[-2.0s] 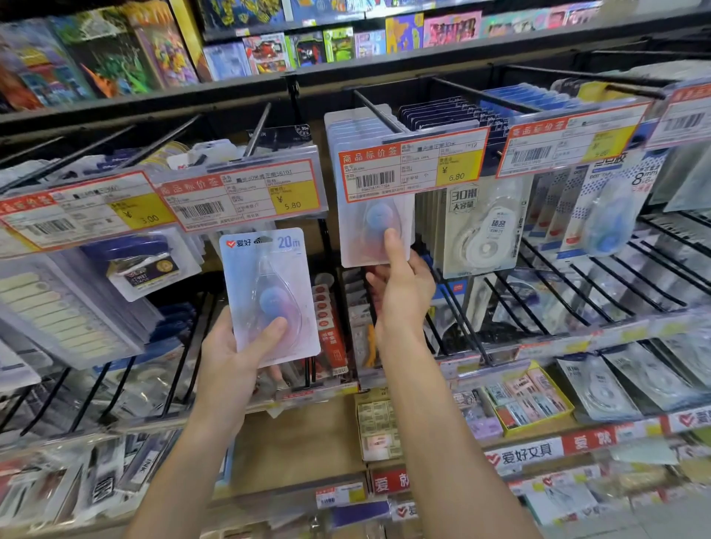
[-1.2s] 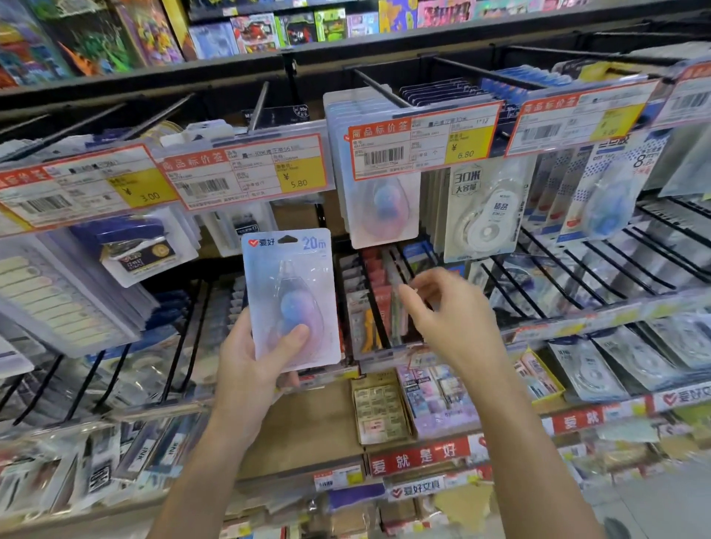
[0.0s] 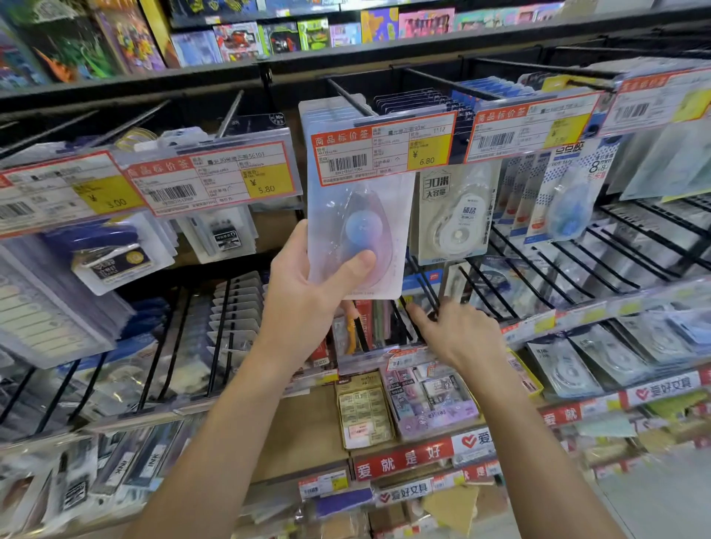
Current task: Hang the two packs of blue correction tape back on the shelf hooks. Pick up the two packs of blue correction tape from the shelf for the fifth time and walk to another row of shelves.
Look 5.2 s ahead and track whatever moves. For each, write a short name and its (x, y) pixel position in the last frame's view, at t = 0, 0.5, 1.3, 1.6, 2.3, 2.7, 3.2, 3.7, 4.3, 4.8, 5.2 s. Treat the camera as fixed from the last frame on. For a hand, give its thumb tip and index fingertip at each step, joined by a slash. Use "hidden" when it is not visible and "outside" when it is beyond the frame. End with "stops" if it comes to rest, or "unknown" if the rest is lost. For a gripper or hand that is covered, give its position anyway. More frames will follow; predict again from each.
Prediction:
blue-pink correction tape pack: (359, 220) (368, 237) (358, 212) (355, 201) (363, 201) (359, 202) (359, 202) (359, 202) hidden hidden hidden
left hand: (369, 252)/(354, 220) (376, 272)/(363, 241) (364, 239)/(356, 237) (361, 227)/(348, 223) (376, 228)/(367, 226) (372, 277)/(349, 281) (360, 432)/(336, 404) outside outside outside outside
right hand: (413, 300)/(442, 314) (411, 299)/(443, 317) (413, 300)/(440, 311) (413, 299)/(441, 312) (416, 300)/(443, 314) (420, 302)/(444, 316) (429, 395)/(447, 364) outside outside outside outside

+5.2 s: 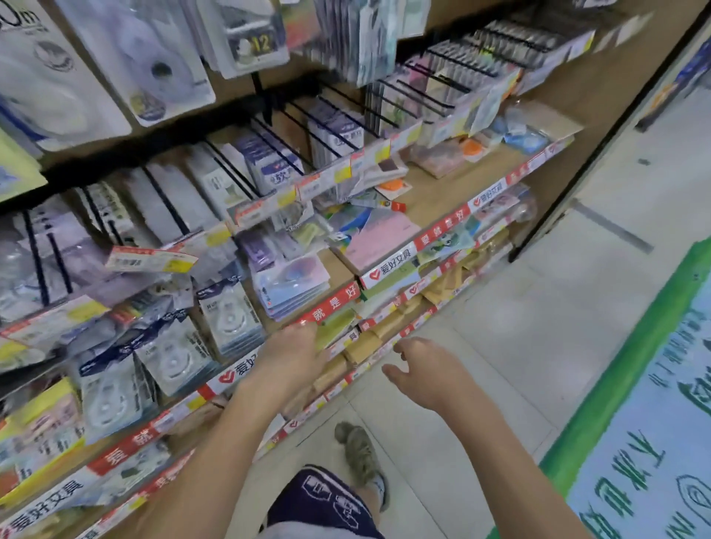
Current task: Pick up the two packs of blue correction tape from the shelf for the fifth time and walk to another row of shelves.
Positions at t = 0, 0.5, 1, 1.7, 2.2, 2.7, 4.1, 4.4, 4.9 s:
blue-pink correction tape pack: (292, 281) (292, 281) (287, 278) (285, 285) (288, 287) (310, 274) (355, 268) (354, 267) (332, 297)
blue-green correction tape pack: hidden hidden hidden hidden hidden (288, 275) (295, 279) (301, 279) (310, 312)
left hand: (326, 348)/(311, 347) (299, 299)/(284, 299) (295, 289)/(277, 292) (309, 311)/(294, 324) (305, 309)/(290, 322) (310, 297)/(296, 305) (307, 262)/(293, 298) (315, 282)/(304, 293) (315, 316)/(297, 327)
right hand: (384, 361)/(397, 350) (336, 280)/(340, 273) (317, 270)/(314, 268) (303, 266)/(296, 258) (303, 274)/(295, 261) (320, 251)/(316, 253) (367, 244)/(366, 243) (367, 241)/(365, 238) (346, 274)/(343, 272)

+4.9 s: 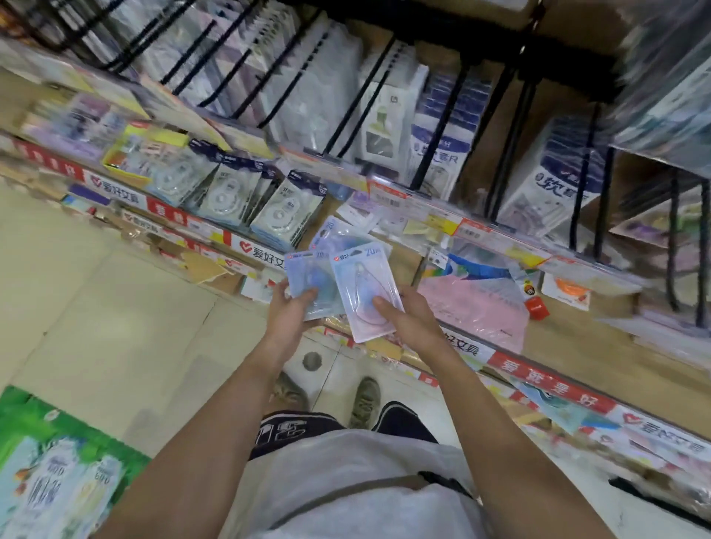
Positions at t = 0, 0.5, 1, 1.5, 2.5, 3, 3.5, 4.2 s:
blue-pink correction tape pack: (368, 292) (182, 291) outside outside outside outside outside outside
blue-green correction tape pack: (314, 283) (117, 320) outside outside outside outside outside outside
left hand: (319, 290)/(303, 279) (128, 336)/(132, 322) outside outside outside outside outside outside
right hand: (375, 297)/(381, 291) (183, 300)/(205, 298) outside outside outside outside outside outside

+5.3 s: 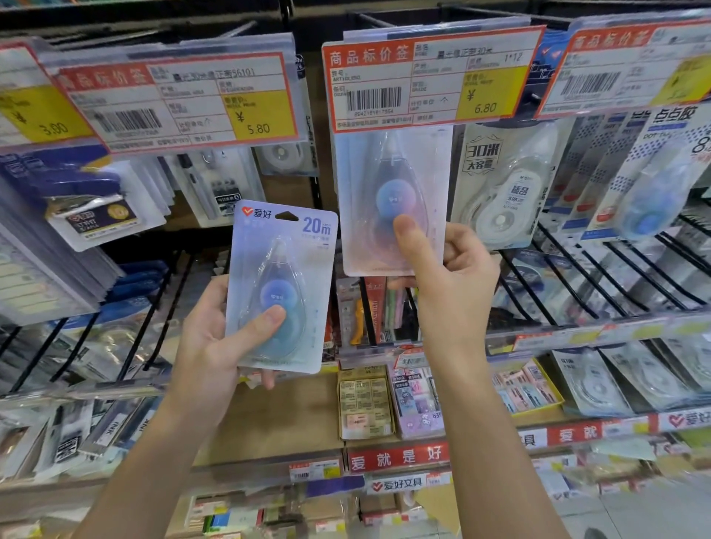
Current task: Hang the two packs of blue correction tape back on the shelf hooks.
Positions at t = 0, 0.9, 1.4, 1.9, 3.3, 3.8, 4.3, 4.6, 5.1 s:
blue-pink correction tape pack: (393, 189) (388, 184) (382, 181) (381, 180) hidden hidden hidden hidden hidden
blue-green correction tape pack: (280, 287) (275, 297) (276, 291) (279, 289) (378, 234) (387, 200) (387, 192) (388, 209) (388, 193)
left hand: (286, 314)/(273, 281) (281, 329)/(265, 292) (272, 323)/(262, 292) (287, 323)/(267, 286) (382, 271)/(353, 237) (384, 214)/(361, 183) (394, 199)/(368, 176) (388, 226)/(364, 207) (393, 207)/(377, 208)
right hand: (403, 219)/(411, 238) (397, 226)/(413, 231) (391, 225)/(393, 233) (384, 234)/(391, 238) (437, 300)/(462, 286) (442, 302)/(463, 295) (443, 302)/(464, 297) (443, 302)/(462, 297) (442, 301)/(463, 291)

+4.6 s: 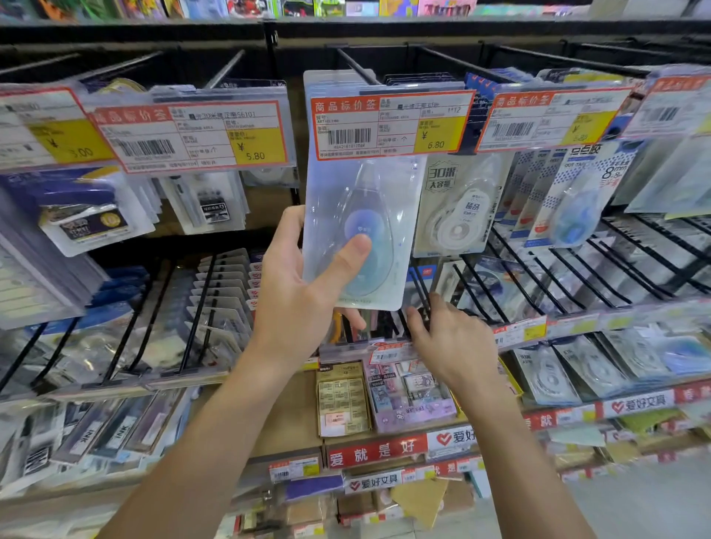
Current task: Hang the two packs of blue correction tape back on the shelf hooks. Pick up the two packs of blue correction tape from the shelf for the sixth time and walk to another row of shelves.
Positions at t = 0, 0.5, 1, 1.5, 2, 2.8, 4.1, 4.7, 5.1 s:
blue-green correction tape pack: (361, 222) (362, 209) (357, 208) (360, 204) (363, 203) (366, 210) hidden hidden hidden
left hand: (362, 235)/(342, 219) (366, 219)/(353, 220) (346, 228)/(326, 230) (350, 226)/(335, 238) (350, 250)/(331, 250) (360, 398)/(345, 366) outside outside outside
right hand: (412, 303)/(430, 298) (412, 301)/(431, 293) (412, 303)/(431, 287) (414, 304)/(432, 295) (414, 302)/(433, 300) (474, 409)/(501, 378) outside outside outside

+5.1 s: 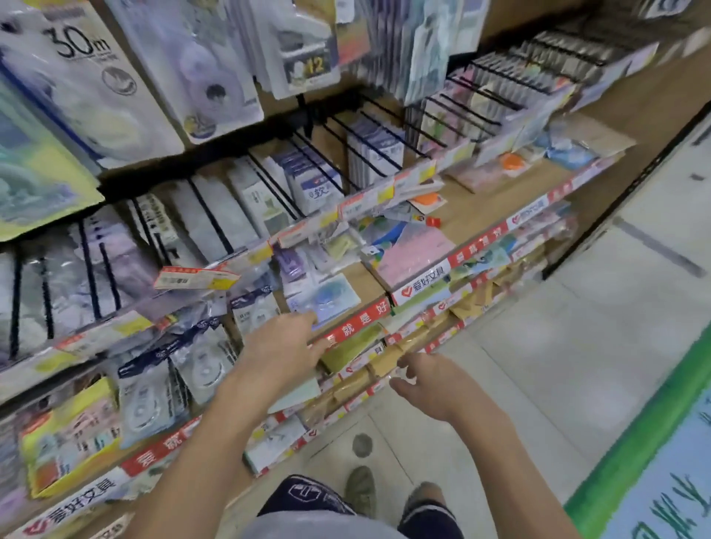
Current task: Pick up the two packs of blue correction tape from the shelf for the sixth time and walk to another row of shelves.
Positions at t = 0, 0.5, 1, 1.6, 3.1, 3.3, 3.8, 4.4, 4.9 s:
blue-green correction tape pack: (324, 300) (324, 300) (323, 302) (322, 299) (386, 264) (396, 268) (405, 270) (408, 272) (394, 282)
left hand: (328, 333)/(317, 327) (318, 307)/(298, 305) (336, 337)/(318, 344) (355, 332)/(338, 336) (338, 295)/(310, 324) (347, 287)/(310, 323) (349, 291)/(317, 310) (343, 285)/(316, 307) (350, 311)/(326, 318)
right hand: (393, 378)/(401, 366) (365, 307)/(363, 303) (330, 293)/(327, 282) (330, 296)/(323, 274) (401, 256)/(400, 253) (411, 260)/(410, 259) (418, 263)/(417, 260) (423, 265)/(422, 263) (410, 276)/(409, 273)

